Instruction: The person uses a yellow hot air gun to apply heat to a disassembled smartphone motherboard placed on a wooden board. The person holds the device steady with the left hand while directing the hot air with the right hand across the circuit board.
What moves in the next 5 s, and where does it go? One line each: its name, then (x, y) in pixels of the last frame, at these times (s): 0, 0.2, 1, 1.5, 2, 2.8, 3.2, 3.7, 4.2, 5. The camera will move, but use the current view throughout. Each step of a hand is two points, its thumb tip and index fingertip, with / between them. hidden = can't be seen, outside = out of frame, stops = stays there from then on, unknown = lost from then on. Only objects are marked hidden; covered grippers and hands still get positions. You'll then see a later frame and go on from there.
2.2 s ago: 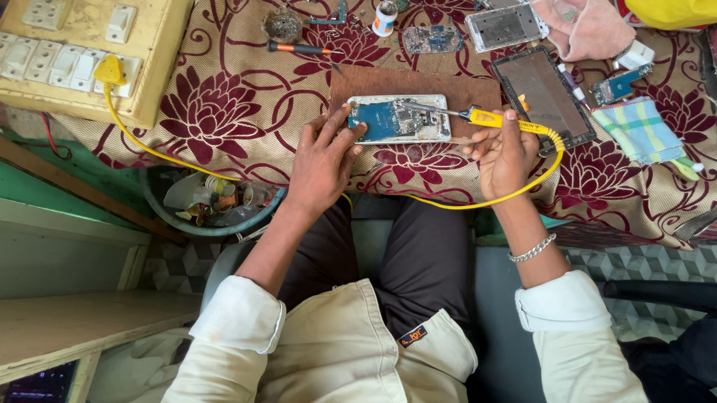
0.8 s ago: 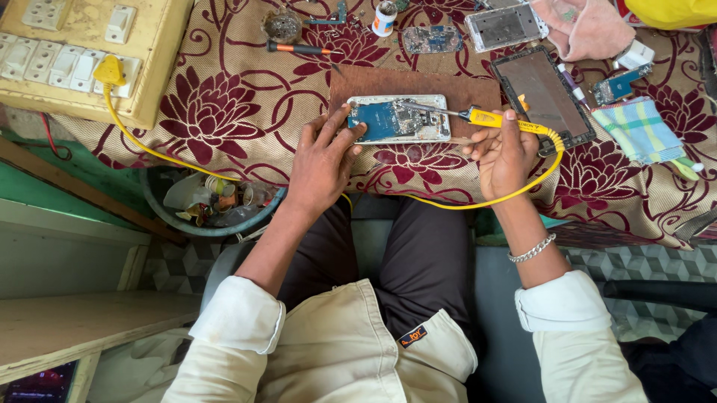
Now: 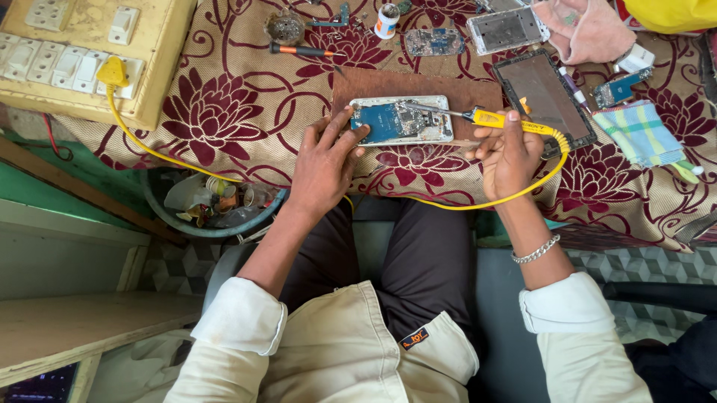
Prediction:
yellow soldering iron: (492, 120) (492, 118) (496, 118) (495, 119) (491, 121) (494, 124) (492, 124) (486, 122) (475, 131) (473, 140)
right hand: (516, 113)/(497, 115) (516, 111)/(500, 114) (522, 109)/(502, 116) (519, 111)/(501, 116) (514, 112)/(495, 120) (516, 114)/(500, 119) (515, 114)/(501, 119) (510, 115)/(497, 119) (490, 125)/(488, 126) (479, 141)/(487, 136)

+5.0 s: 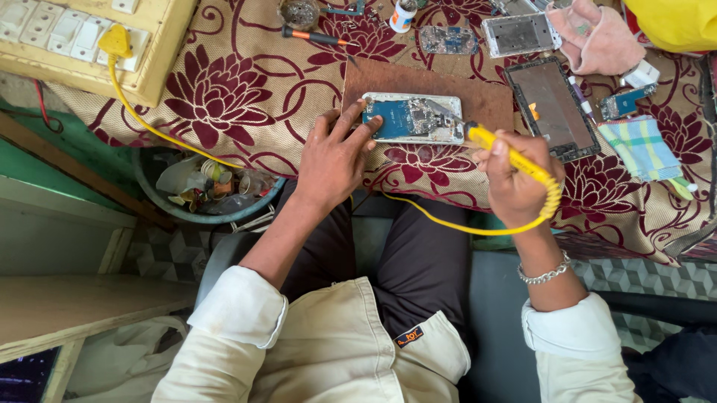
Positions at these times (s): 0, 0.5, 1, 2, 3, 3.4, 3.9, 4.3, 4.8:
right hand: (495, 142)/(503, 138) (502, 134)/(505, 134) (506, 131)/(507, 132) (508, 132)/(506, 132) (503, 133)/(502, 131) (499, 134)/(499, 132) (496, 134)/(496, 132) (494, 135)/(493, 128) (489, 141)/(487, 128)

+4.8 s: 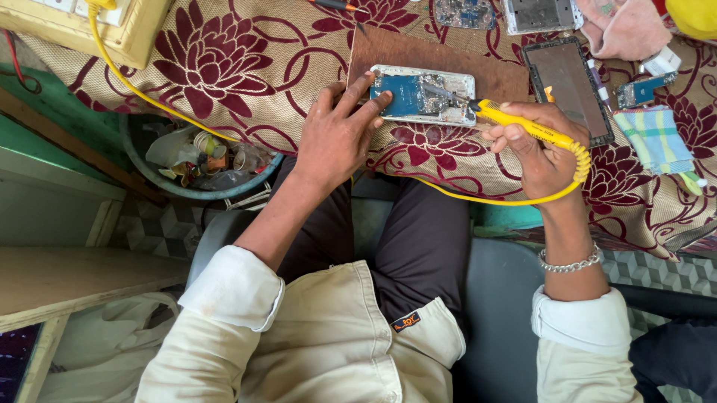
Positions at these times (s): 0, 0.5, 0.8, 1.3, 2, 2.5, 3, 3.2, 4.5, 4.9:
yellow soldering iron: (499, 114) (495, 115) (493, 118) (504, 114) (511, 106) stops
right hand: (507, 125)/(505, 110) (506, 132)/(501, 114) (507, 134)/(501, 118) (519, 130)/(516, 113) (530, 116)/(527, 106) (537, 110)/(532, 103) (539, 107)/(531, 105) stops

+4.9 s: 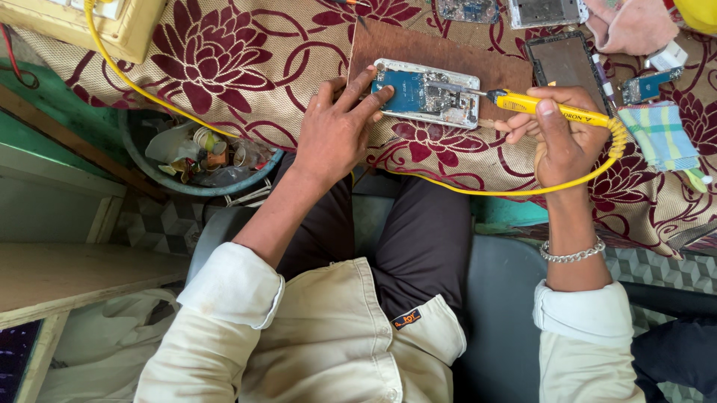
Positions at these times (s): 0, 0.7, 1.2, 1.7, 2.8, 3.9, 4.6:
yellow soldering iron: (515, 102) (512, 103) (510, 102) (507, 106) (494, 116) (521, 105) (520, 104)
right hand: (546, 101)/(533, 99) (540, 104)/(530, 100) (537, 104)/(527, 101) (527, 115)/(519, 107) (505, 136)/(503, 119) (547, 105)/(539, 105) (546, 103)/(538, 104)

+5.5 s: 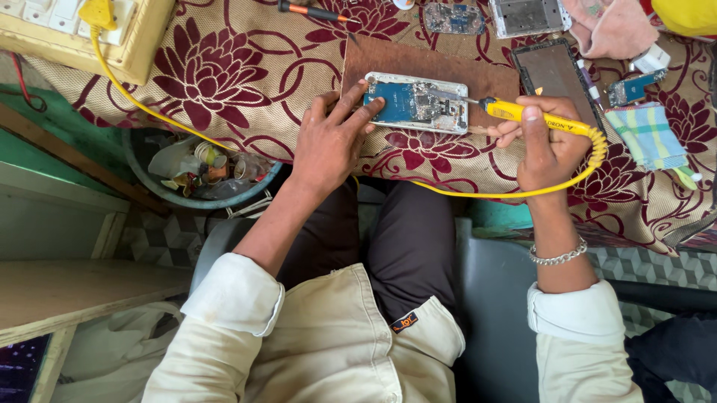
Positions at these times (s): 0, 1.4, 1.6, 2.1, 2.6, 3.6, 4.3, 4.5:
right hand: (530, 109)/(523, 107) (525, 109)/(515, 103) (524, 110)/(514, 104) (524, 112)/(513, 105) (528, 108)/(514, 104) (548, 93)/(527, 97) (530, 103)/(516, 102) (521, 108)/(511, 107)

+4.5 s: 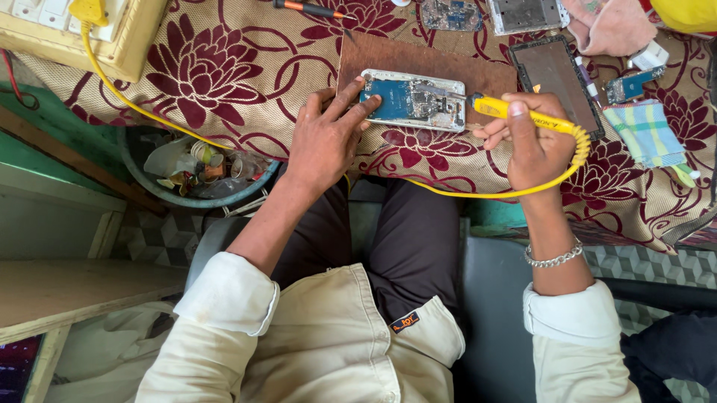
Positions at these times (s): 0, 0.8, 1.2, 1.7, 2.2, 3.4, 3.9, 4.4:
yellow soldering iron: (493, 107) (486, 112) (486, 111) (484, 109) (488, 109) (484, 116) (480, 118) (493, 112)
right hand: (518, 105)/(508, 103) (506, 113)/(500, 111) (507, 110)/(501, 106) (507, 105)/(498, 108) (512, 105)/(504, 107) (505, 116)/(499, 116) (500, 115)/(494, 116) (518, 106)/(508, 111)

